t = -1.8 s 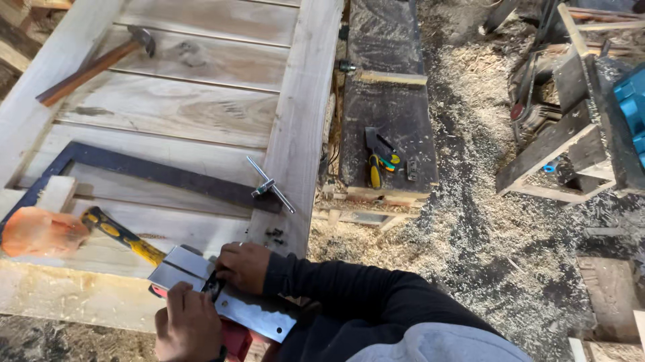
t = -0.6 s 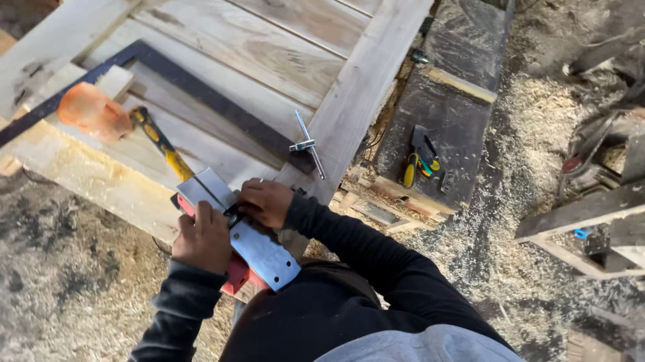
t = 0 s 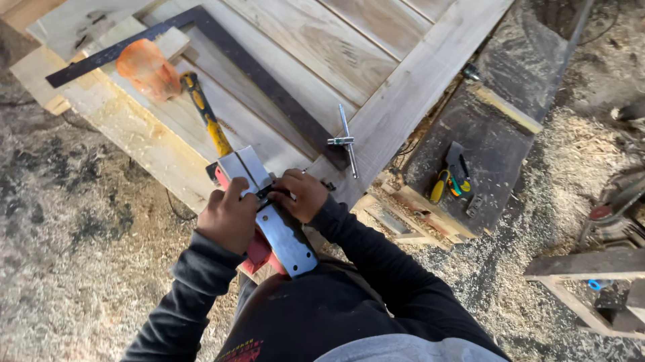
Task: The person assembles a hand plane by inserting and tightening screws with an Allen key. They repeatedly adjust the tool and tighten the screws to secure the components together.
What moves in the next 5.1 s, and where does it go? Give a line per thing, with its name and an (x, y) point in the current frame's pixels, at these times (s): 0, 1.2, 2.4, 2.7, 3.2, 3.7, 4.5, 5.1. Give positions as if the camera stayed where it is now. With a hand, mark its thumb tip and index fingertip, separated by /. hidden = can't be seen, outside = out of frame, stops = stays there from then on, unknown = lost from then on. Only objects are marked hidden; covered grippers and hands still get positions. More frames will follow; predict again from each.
left hand: (249, 207)/(250, 206) (259, 194)/(254, 186) (264, 202)/(250, 201) (254, 204)/(252, 205) (258, 207)/(255, 200) (264, 205)/(252, 199) (255, 207)/(257, 201) (264, 204)/(254, 198)

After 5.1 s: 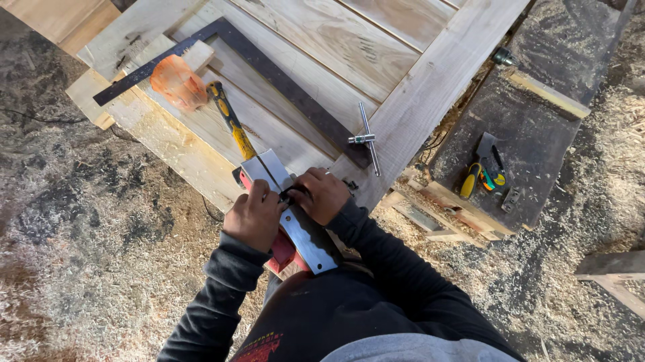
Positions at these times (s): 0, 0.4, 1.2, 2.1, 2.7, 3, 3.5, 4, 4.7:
left hand: (283, 206)/(273, 200) (277, 207)/(275, 203) (276, 209)/(276, 202) (284, 198)/(276, 185) (280, 209)/(278, 198) (279, 199)/(277, 189) (284, 198)/(280, 189) (286, 191)/(281, 191) (280, 208)/(273, 206)
right hand: (294, 196)/(296, 186) (290, 194)/(296, 186) (292, 197)/(295, 186) (294, 188)/(293, 182) (294, 188)/(296, 182) (298, 194)/(293, 188) (293, 191)/(294, 185) (296, 188)/(291, 181) (348, 176)/(354, 170)

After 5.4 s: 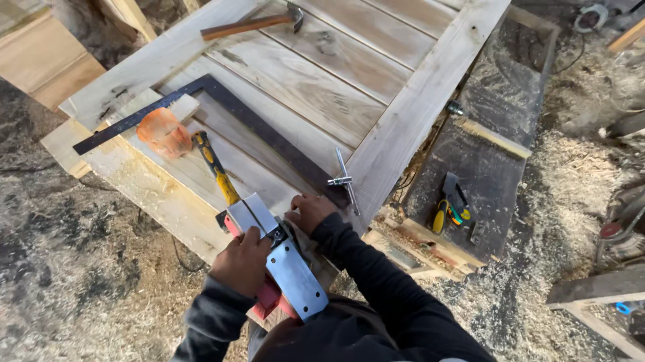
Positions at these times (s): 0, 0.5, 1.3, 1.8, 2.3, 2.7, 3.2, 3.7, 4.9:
red electric planer with silver sole: (276, 255) (272, 256) (267, 258) (266, 258) (265, 257) (268, 256) (267, 257) stops
left hand: (261, 254)/(264, 249) (270, 248)/(258, 244) (253, 256)/(249, 239) stops
right hand: (285, 214)/(293, 208) (276, 242)/(280, 236) (263, 255)/(260, 245) (267, 256)/(260, 248) (264, 257)/(260, 248) (263, 249)/(263, 242) stops

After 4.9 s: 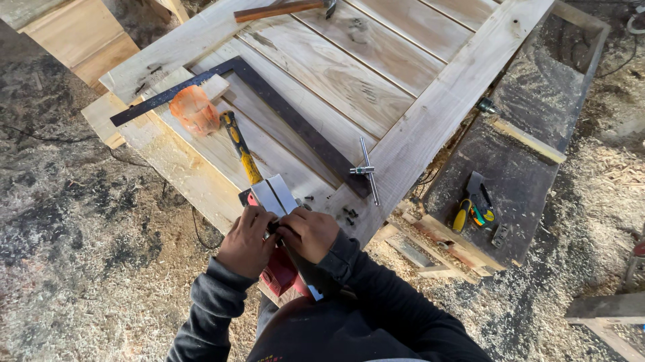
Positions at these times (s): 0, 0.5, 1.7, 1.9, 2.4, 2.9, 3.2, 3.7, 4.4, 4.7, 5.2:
red electric planer with silver sole: (282, 238) (283, 238) (293, 236) (291, 236) (290, 237) (291, 236) (293, 234) (292, 232) (276, 210) (267, 200) (260, 196)
left hand: (276, 235)/(273, 219) (277, 234)/(273, 215) (282, 242)/(273, 225) (293, 252)/(269, 225) (296, 255)/(272, 223) (298, 254)/(280, 222) (300, 265)/(283, 231) (301, 269)/(289, 226) (299, 251)/(291, 208) (290, 223)/(292, 196) (272, 215)/(273, 194)
right hand: (282, 232)/(283, 224) (294, 226)/(286, 215) (299, 184)/(302, 180) (309, 192)/(311, 189) (309, 212)/(309, 207) (314, 204)/(314, 204) (310, 211)/(308, 205) (308, 214)/(308, 208) (299, 209)/(296, 195) (281, 194)/(277, 181) (276, 167)/(277, 157)

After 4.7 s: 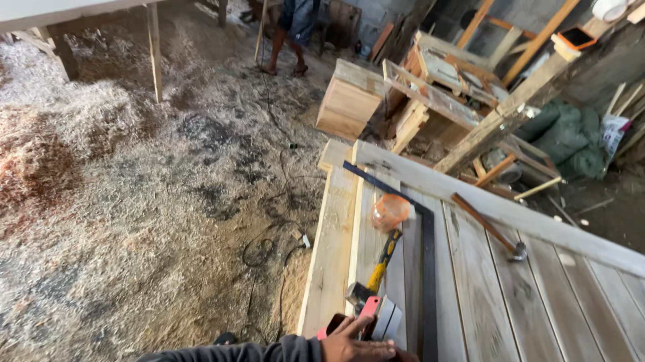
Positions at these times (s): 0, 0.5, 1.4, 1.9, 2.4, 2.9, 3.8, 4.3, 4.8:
red electric planer with silver sole: (381, 327) (382, 319) (378, 339) (377, 340) (382, 348) outside outside (369, 357) (368, 350)
black blade clamp plate: hidden hidden (391, 297) (393, 310) stops
left hand: outside/(398, 350) (373, 341)/(390, 331) outside/(372, 356) outside/(376, 353) outside/(372, 361) outside outside/(367, 360) outside/(364, 344) outside/(362, 349)
right hand: (377, 328)/(384, 317) (392, 308)/(398, 302) (390, 293)/(397, 295) (405, 328)/(408, 325) outside (402, 360)/(408, 360) outside (367, 353)/(380, 336) (368, 353)/(382, 337)

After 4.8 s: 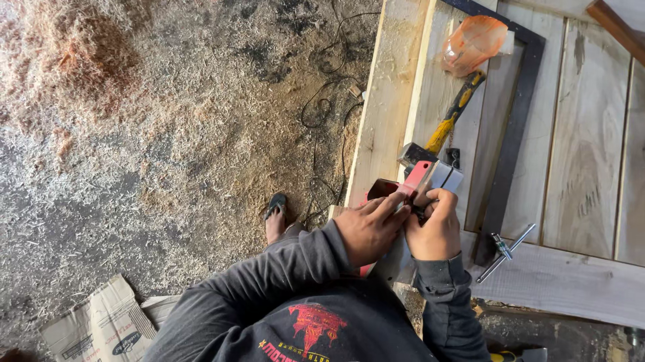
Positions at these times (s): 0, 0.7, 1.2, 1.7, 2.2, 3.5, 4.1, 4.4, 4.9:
red electric planer with silver sole: (413, 209) (413, 217) (408, 224) (407, 223) (405, 223) (395, 222) (393, 231) stops
flat metal planer blade with holder: (425, 274) (425, 274) (425, 274) hidden hidden (404, 276) (407, 280) (415, 299) (345, 310)
left hand: (396, 233)/(407, 208) (405, 223)/(414, 199) (405, 216)/(405, 192) (405, 213)/(406, 192) (391, 222)/(405, 191) (388, 217)/(403, 193) (378, 210)/(387, 192) (358, 234)/(370, 216) (345, 305)/(380, 285)
right hand: (414, 211)/(432, 196) (426, 221)/(450, 209) (427, 222)/(448, 216) (421, 234)/(426, 222) (418, 233)/(425, 221) (419, 289)/(427, 286) (409, 290)/(421, 293) (426, 312)/(424, 304) (351, 331)/(351, 313)

